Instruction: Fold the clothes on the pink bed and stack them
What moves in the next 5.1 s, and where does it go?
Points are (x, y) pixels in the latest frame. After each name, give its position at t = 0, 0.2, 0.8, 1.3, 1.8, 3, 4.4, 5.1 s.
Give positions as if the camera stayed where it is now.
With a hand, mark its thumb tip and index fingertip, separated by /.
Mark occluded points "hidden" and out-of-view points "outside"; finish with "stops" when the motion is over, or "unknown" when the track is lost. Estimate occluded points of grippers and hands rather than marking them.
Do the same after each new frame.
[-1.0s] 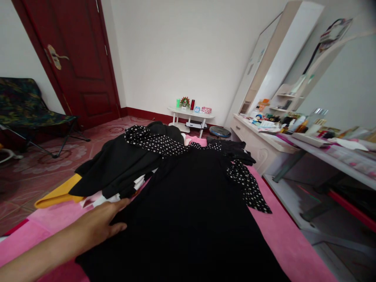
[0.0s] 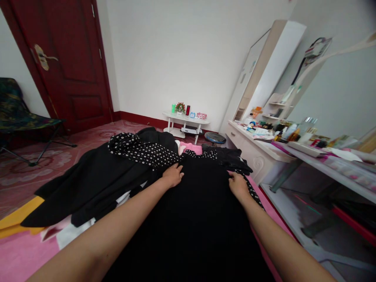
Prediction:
black dress with polka-dot sleeves: (199, 211) (199, 211) (195, 209) (192, 222) (192, 222) hidden (193, 208) (192, 210)
left hand: (183, 173)/(183, 166) (189, 172)/(191, 165) (194, 172)/(189, 164) (190, 176)/(187, 168) (168, 214)/(171, 193) (210, 211)/(209, 195) unknown
right hand: (231, 178)/(228, 174) (226, 172)/(224, 168) (225, 171)/(223, 170) (207, 187)/(211, 178) (216, 206)/(218, 192) unknown

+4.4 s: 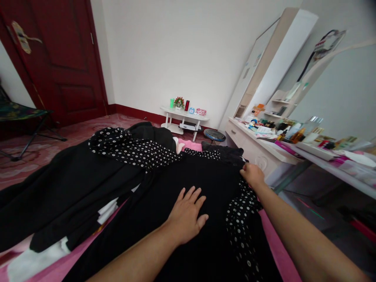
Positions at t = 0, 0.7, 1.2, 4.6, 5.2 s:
right hand: (242, 171)/(242, 171) (267, 255)/(229, 231) (248, 180)/(246, 174) outside (207, 169)/(203, 168)

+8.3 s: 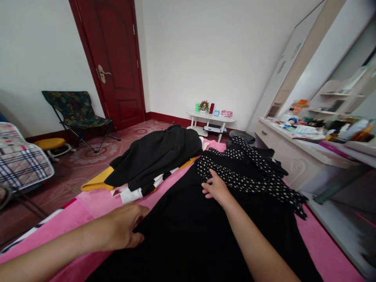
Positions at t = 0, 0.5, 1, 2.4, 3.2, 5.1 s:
black dress with polka-dot sleeves: (220, 213) (232, 220) (238, 217) (237, 200) (237, 205) (234, 221)
left hand: (141, 239)/(142, 232) outside/(182, 257) outside/(211, 275) (216, 184)/(211, 173) (217, 185)/(212, 173) unknown
right hand: (203, 184)/(211, 169) (227, 164)/(228, 157) (235, 173)/(234, 173) (224, 160)/(225, 161) (207, 160)/(206, 155) (248, 231)/(232, 216)

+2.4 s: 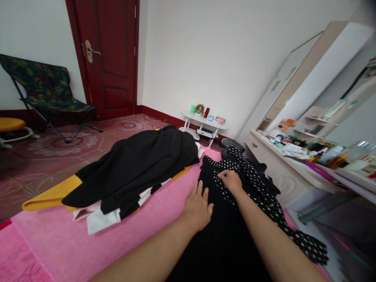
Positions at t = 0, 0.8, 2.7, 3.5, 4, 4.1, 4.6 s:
black dress with polka-dot sleeves: (229, 218) (230, 225) (240, 267) (240, 270) (233, 245) stops
right hand: (222, 173)/(222, 173) (203, 170)/(201, 165) outside/(244, 264) unknown

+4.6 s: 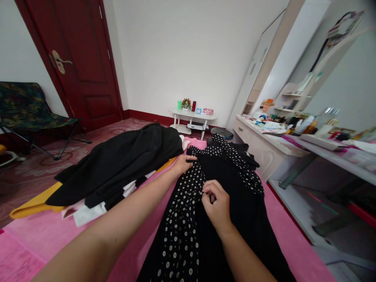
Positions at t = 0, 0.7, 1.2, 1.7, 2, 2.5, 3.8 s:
black dress with polka-dot sleeves: (211, 213) (211, 214) (212, 225) (211, 219) (211, 219) (211, 219) (206, 206)
left hand: (192, 165)/(196, 158) (192, 174)/(198, 165) (182, 211)/(192, 199) outside unknown
right hand: (207, 195)/(204, 196) (209, 194)/(201, 187) (215, 195)/(208, 192) (211, 230)/(192, 219) (208, 281)/(195, 273) (198, 249)/(198, 259) (222, 146)/(219, 139)

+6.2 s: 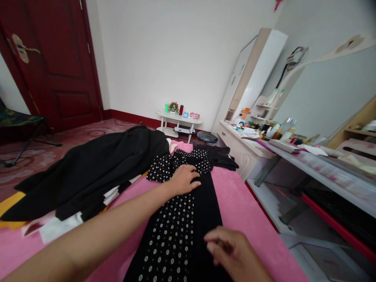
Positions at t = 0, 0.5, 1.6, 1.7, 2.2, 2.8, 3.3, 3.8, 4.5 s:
black dress with polka-dot sleeves: (185, 213) (190, 200) (180, 203) (181, 202) (181, 202) (180, 201) (175, 200) (181, 202) (185, 205)
left hand: (198, 182)/(199, 176) (202, 194)/(203, 182) (170, 163)/(169, 156) (165, 164)/(159, 155) (148, 147)/(149, 148) (103, 127)/(101, 128) (140, 123)/(135, 123) (188, 174)/(195, 173) (186, 185)/(186, 177)
right hand: (209, 230)/(205, 229) (206, 167)/(206, 161) (194, 174)/(196, 168) (194, 173)/(196, 168) (194, 174)/(195, 169) (195, 173)/(197, 167) (194, 172)/(197, 168) (198, 172)/(196, 171) (196, 176)/(194, 174)

